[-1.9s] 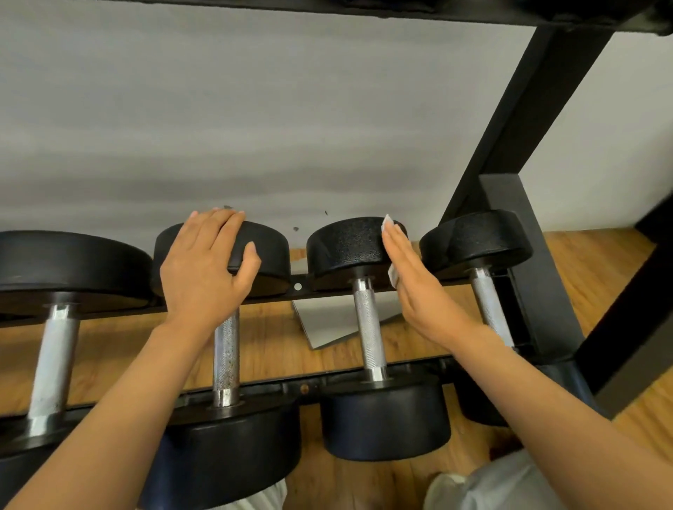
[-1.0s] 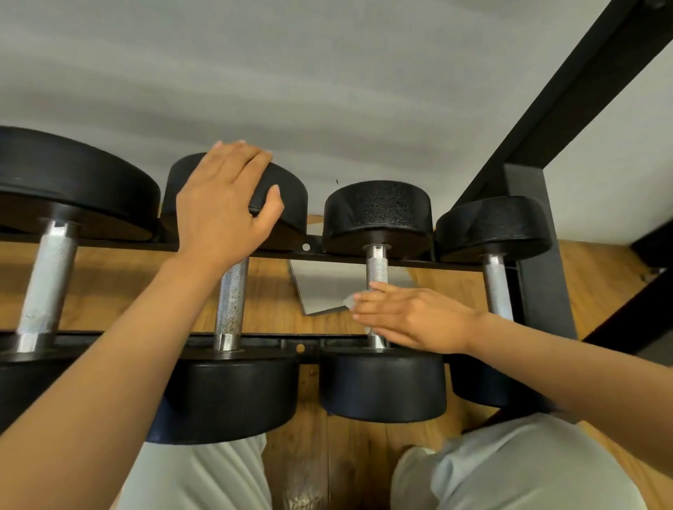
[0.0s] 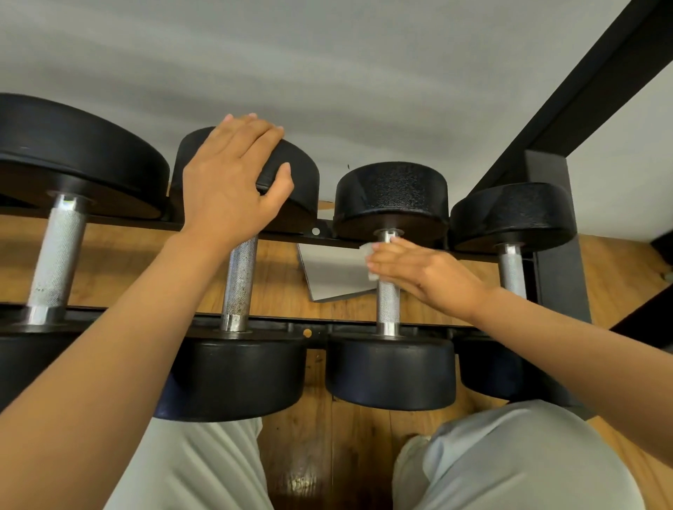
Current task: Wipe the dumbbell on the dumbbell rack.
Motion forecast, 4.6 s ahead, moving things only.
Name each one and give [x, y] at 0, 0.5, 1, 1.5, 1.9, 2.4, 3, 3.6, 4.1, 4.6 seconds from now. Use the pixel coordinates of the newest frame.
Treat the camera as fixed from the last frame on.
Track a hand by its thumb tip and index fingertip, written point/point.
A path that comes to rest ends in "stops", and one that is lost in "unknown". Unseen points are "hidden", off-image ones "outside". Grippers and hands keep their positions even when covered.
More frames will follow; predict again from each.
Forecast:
white wet wipe: [371, 260] [383, 250] [381, 311] [380, 319] [388, 252] [411, 253] [406, 274] [402, 294] [397, 298] [401, 237]
right hand: [386, 282]/[368, 266] [403, 267]/[382, 249] [403, 311]/[379, 307] [405, 317]/[378, 312] [409, 268]/[391, 240] [344, 265]/[402, 241] [352, 264]/[410, 268] [353, 297]/[406, 302] [348, 306]/[404, 309] [355, 238]/[409, 237]

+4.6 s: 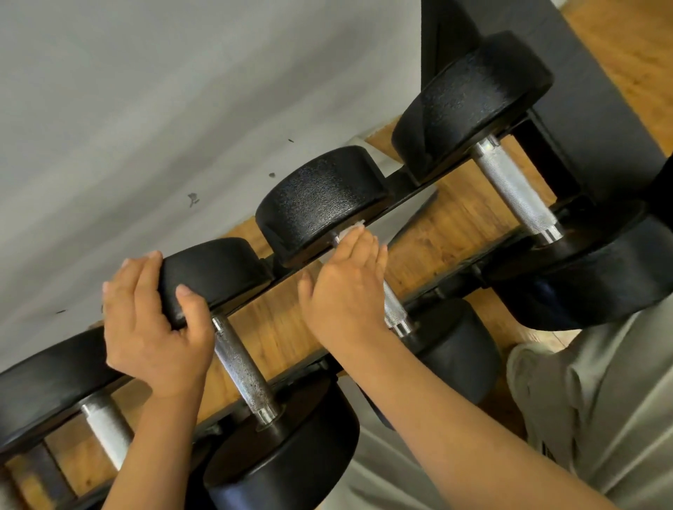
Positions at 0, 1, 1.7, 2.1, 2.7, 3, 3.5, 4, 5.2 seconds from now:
white wet wipe: [352, 230] [399, 289] [460, 372] [478, 359] [413, 385] [398, 396] [442, 382] [459, 376] [263, 492]
left hand: [173, 283]/[157, 257] [173, 279]/[151, 253] [172, 278]/[149, 252] [172, 277]/[149, 251] [172, 279]/[148, 253] [171, 279]/[148, 253] [170, 278]/[146, 252] [171, 280]/[145, 252] [194, 428]/[160, 389]
right hand: [309, 269]/[361, 222] [399, 306]/[389, 276] [413, 415]/[407, 356] [447, 403]/[448, 339] [391, 441]/[381, 382] [375, 457]/[368, 395] [398, 441]/[398, 375] [410, 402]/[411, 343] [265, 500]/[261, 486]

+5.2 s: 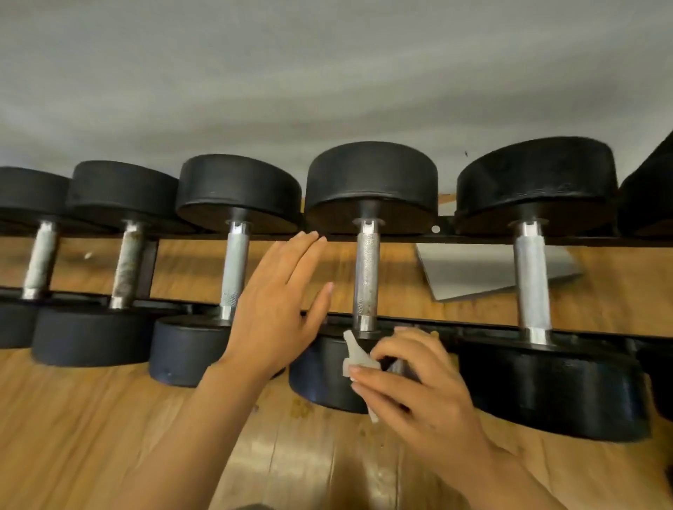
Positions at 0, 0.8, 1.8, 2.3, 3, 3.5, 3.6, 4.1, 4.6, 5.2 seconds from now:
white wet wipe: [360, 366] hidden [324, 374] [326, 367] [360, 367] [339, 376] [376, 382] [314, 380] [327, 355] [345, 302]
left hand: [328, 283]/[320, 239] [252, 325]/[255, 293] [240, 340]/[240, 308] [231, 354]/[232, 314] [231, 350]/[232, 313] [232, 356]/[233, 314] [232, 356]/[233, 314] [232, 354]/[234, 315] [231, 346]/[231, 317] [229, 344]/[229, 314]
right hand: [361, 372]/[357, 361] [297, 379]/[333, 326] [309, 361]/[354, 318] [315, 364]/[348, 321] [353, 371]/[388, 328] [331, 380]/[360, 330] [364, 386]/[400, 343] [311, 389]/[322, 329] [335, 366]/[332, 344] [369, 323]/[345, 315]

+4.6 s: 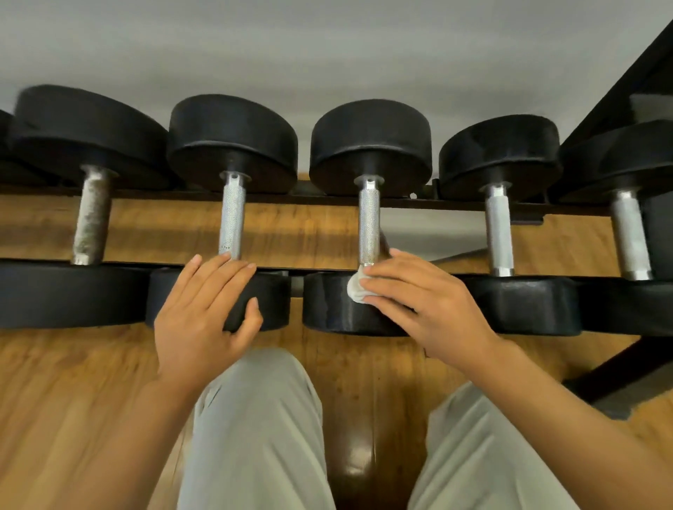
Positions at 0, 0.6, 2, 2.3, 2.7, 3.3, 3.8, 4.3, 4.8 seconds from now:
white wet wipe: [361, 286] [353, 250] [358, 194] [360, 260] [357, 253] [358, 217] [357, 228] [353, 218] [377, 237]
left hand: [250, 291]/[247, 263] [246, 290]/[242, 261] [239, 292]/[238, 263] [240, 290]/[236, 264] [240, 291]/[235, 264] [241, 291]/[235, 264] [241, 292]/[233, 265] [242, 292]/[237, 264] [331, 183]/[341, 147]
right hand: [371, 293]/[362, 277] [378, 267]/[351, 264] [390, 214]/[360, 189] [400, 265]/[363, 266] [395, 261]/[359, 261] [393, 221]/[365, 213] [392, 250]/[358, 226] [374, 236]/[353, 215] [395, 249]/[382, 229]

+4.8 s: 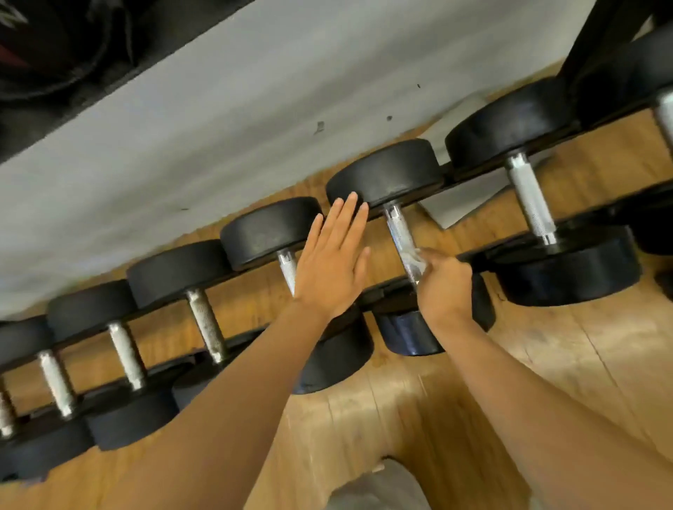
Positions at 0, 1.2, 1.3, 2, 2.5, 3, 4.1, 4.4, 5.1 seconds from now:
white wet wipe: [417, 261] [418, 256] [414, 249] hidden hidden hidden [386, 178] [391, 142] [372, 176]
left hand: [362, 246]/[357, 206] [366, 216]/[382, 182] [365, 218]/[382, 184] [359, 217]/[383, 181] [361, 218]/[384, 180] [361, 217]/[384, 181] [347, 223]/[353, 185] [337, 227]/[344, 190] [299, 230]/[304, 207]
right hand: [436, 269]/[419, 250] [385, 288]/[420, 272] [392, 267]/[419, 257] [400, 264]/[437, 251] [407, 257]/[428, 222] [387, 246]/[406, 204] [382, 199]/[396, 168] [365, 140]/[420, 126] [353, 223]/[360, 172]

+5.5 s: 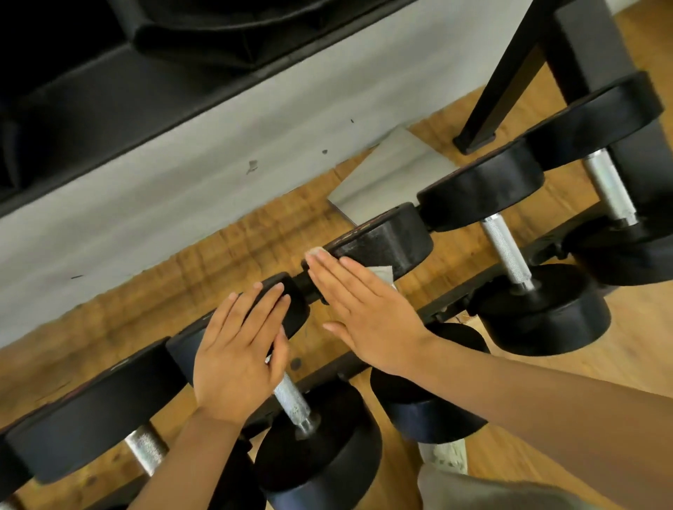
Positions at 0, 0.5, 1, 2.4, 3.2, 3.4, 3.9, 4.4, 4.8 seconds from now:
white wet wipe: [373, 273] [364, 258] [356, 262] [190, 345] [193, 337] [231, 350] [249, 338] [252, 378] [268, 374]
left hand: [277, 319]/[280, 291] [279, 322]/[278, 292] [282, 322]/[281, 294] [149, 406]/[119, 377] stops
right hand: [321, 315]/[316, 256] [342, 299]/[368, 239] [346, 304]/[344, 254] [193, 388]/[175, 336] [187, 358]/[187, 298] [234, 381]/[227, 325] [244, 354]/[245, 294] [274, 375]/[250, 364] [278, 377]/[255, 368]

